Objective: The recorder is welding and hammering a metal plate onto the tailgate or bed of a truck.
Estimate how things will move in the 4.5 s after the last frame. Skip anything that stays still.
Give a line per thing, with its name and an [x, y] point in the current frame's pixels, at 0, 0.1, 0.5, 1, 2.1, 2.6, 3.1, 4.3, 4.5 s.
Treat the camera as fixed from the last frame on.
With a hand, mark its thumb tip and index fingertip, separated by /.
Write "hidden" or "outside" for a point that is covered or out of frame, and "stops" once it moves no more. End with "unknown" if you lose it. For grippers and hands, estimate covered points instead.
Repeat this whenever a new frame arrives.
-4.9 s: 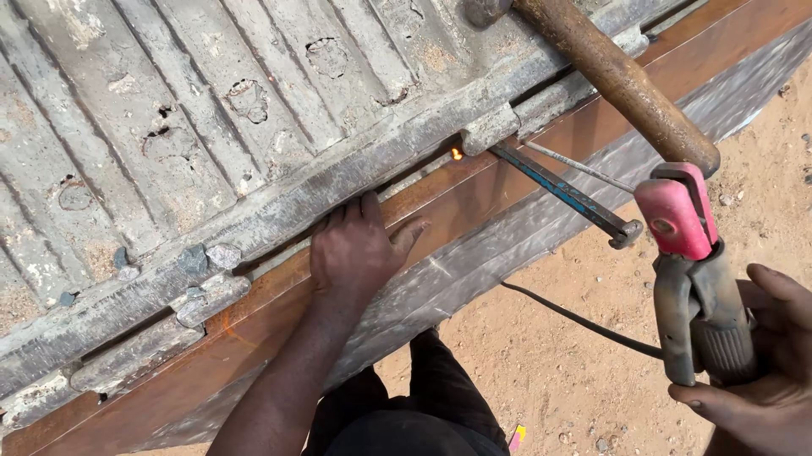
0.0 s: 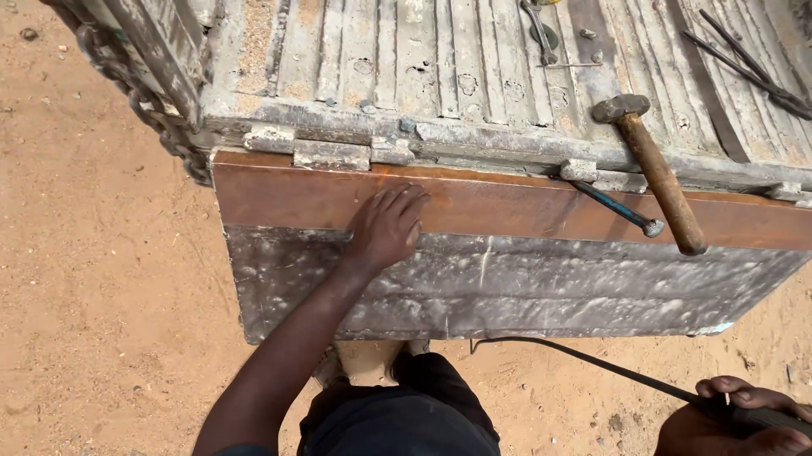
red and black welding electrode holder: [771, 423] [792, 417] outside [685, 105] [704, 96] stops
wooden-handled sledge hammer: [652, 165] [652, 165] [652, 165] [652, 165] [648, 156] [640, 154] [638, 153] [728, 278] [662, 354]
blue-painted steel chisel: [617, 208] [617, 208] [617, 208] [617, 208] [598, 189] [615, 195] [594, 185] [606, 207] [603, 209]
left hand: [418, 223]/[426, 194] [426, 217]/[436, 191] [419, 202]/[426, 195] [600, 252]/[607, 211] [617, 231]/[583, 222] [649, 235]/[622, 218] [613, 217]/[580, 212] [630, 220]/[612, 225] [624, 217]/[608, 221]
right hand: [760, 403]/[754, 396] [768, 404]/[777, 393] outside [679, 138]/[704, 112] [645, 210]/[648, 183] [628, 208]/[645, 182] [624, 207]/[638, 184] [663, 320]/[680, 288] [601, 344]/[604, 338]

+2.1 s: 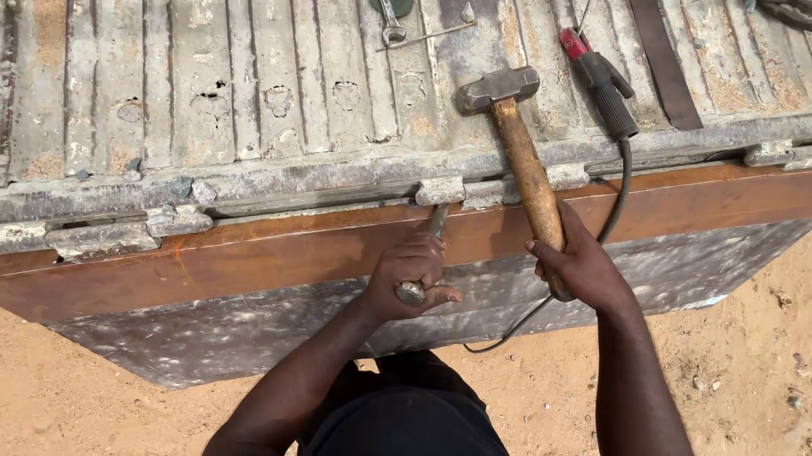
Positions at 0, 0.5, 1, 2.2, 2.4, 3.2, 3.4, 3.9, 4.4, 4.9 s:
wooden-handled sledge hammer: [528, 175] [521, 171] [522, 167] [610, 339] [532, 421] [486, 441] [460, 360] [480, 354] [540, 268] [533, 259]
blue-painted steel chisel: [425, 251] [459, 248] [421, 245] [460, 255] [455, 261] [446, 253] [446, 246] [448, 243] [441, 252] [435, 235]
left hand: [455, 299]/[412, 290] [507, 291]/[472, 274] [453, 279]/[410, 277] [498, 264]/[471, 276] [490, 261]/[463, 273] [478, 249]/[451, 263] [477, 246]/[450, 262] [479, 237]/[452, 253] [479, 312]/[460, 302] [481, 276]/[448, 300]
right hand: [527, 244]/[546, 198] [511, 238]/[543, 195] [509, 236]/[538, 197] [540, 379]/[569, 336] [477, 398]/[482, 390] [435, 372]/[440, 380] [432, 369]/[435, 371] [446, 377]/[454, 370] [522, 287]/[524, 279] [525, 276]/[525, 279]

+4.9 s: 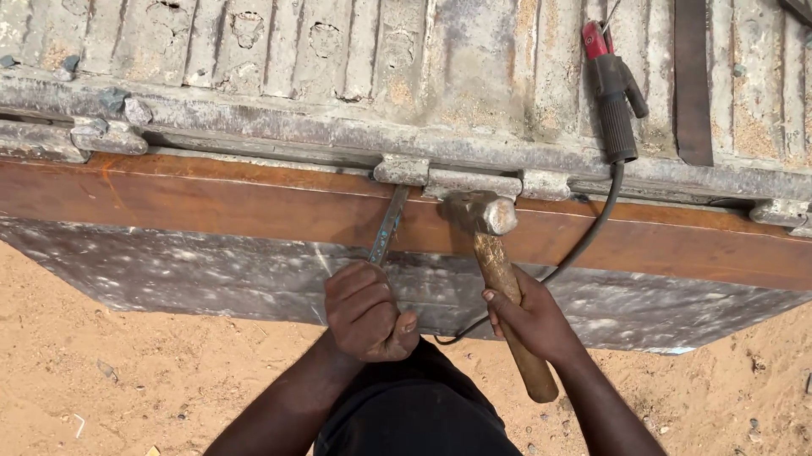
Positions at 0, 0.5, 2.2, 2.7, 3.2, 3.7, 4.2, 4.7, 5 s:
red and black welding electrode holder: [612, 91] [612, 91] hidden hidden hidden [592, 208] [581, 207] stops
wooden-handled sledge hammer: [501, 281] [499, 280] [589, 113] stops
blue-painted steel chisel: [382, 247] [372, 244] hidden hidden [382, 278] stops

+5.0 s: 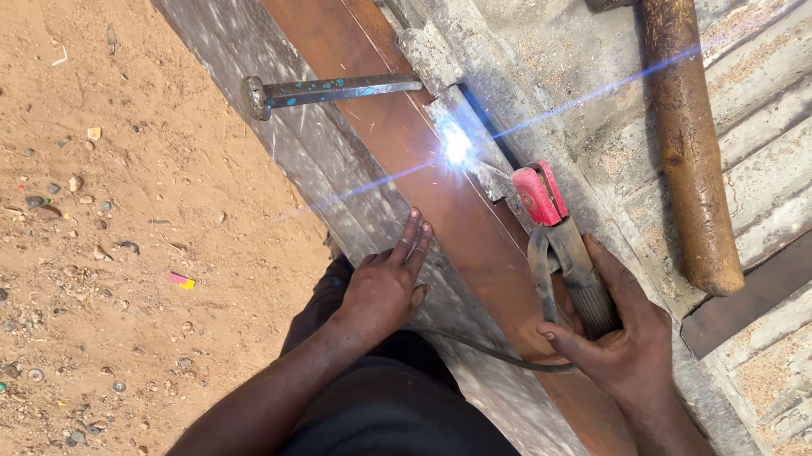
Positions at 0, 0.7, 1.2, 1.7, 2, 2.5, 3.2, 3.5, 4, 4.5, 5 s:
red and black welding electrode holder: [566, 247] [557, 254] [554, 252] [538, 255] [546, 250] [569, 263] [533, 260] [528, 257] [544, 241] [523, 241] [503, 256]
right hand: [539, 327]/[594, 240] [526, 334]/[593, 251] [524, 333]/[590, 248] [512, 333]/[572, 251] [520, 332]/[577, 247] [524, 340]/[602, 258] [506, 331]/[567, 253] [503, 325]/[564, 249] [514, 318]/[580, 238] [497, 319]/[552, 235] [489, 320]/[534, 248]

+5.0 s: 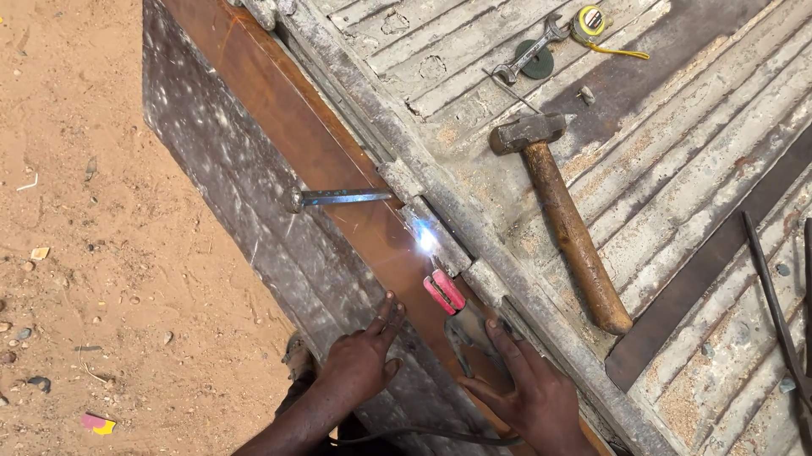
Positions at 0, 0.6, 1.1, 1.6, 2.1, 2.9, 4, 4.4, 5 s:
red and black welding electrode holder: [468, 327] [486, 314] [468, 326] [462, 333] [489, 312] [481, 310] [568, 386] outside outside
left hand: [395, 368]/[399, 306] [396, 368]/[400, 305] [395, 369]/[402, 305] [397, 368]/[403, 304] [398, 365]/[404, 301] [398, 363]/[402, 300] [390, 362]/[404, 299] [383, 365]/[406, 306] [334, 321]/[368, 296]
right hand: [463, 385]/[492, 318] [472, 383]/[510, 312] [464, 386]/[496, 324] [467, 389]/[491, 327] [473, 378]/[510, 314] [462, 374]/[503, 310] [554, 450]/[580, 386] outside/[615, 437] outside

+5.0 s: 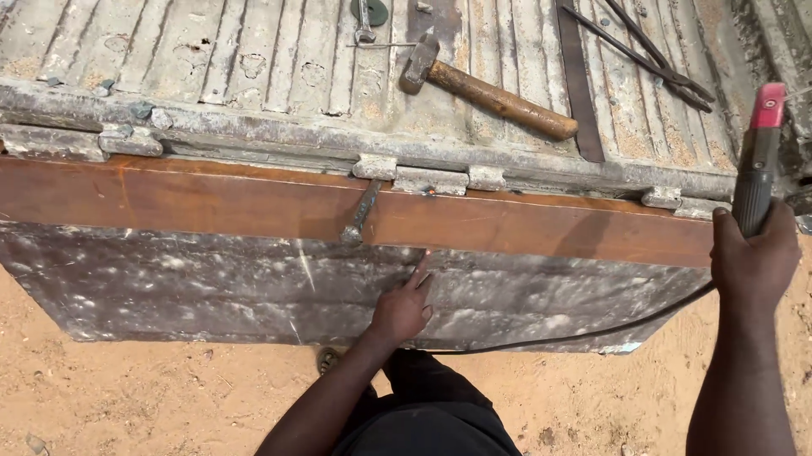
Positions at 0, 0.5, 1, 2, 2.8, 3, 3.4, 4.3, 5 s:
red and black welding electrode holder: [759, 158] [610, 139] [627, 147] hidden hidden hidden hidden hidden hidden
wooden-handled sledge hammer: [486, 95] [486, 95] [489, 114] [470, 157] [339, 272] [316, 336] [252, 354] [209, 374] [208, 350]
blue-painted steel chisel: [363, 212] [363, 212] [377, 221] [275, 297] [242, 244] [234, 230] [221, 209] [240, 238] [269, 225]
left hand: [428, 312]/[428, 275] [362, 273]/[344, 257] [356, 223]/[359, 241] [288, 292]/[281, 304] unknown
right hand: [725, 211]/[746, 211] [604, 172]/[627, 169] [544, 144]/[563, 119] [461, 206]/[482, 198] [313, 348]/[313, 317] [289, 405]/[295, 376] [209, 405]/[237, 378] [182, 380]/[209, 368] [172, 329]/[187, 328]

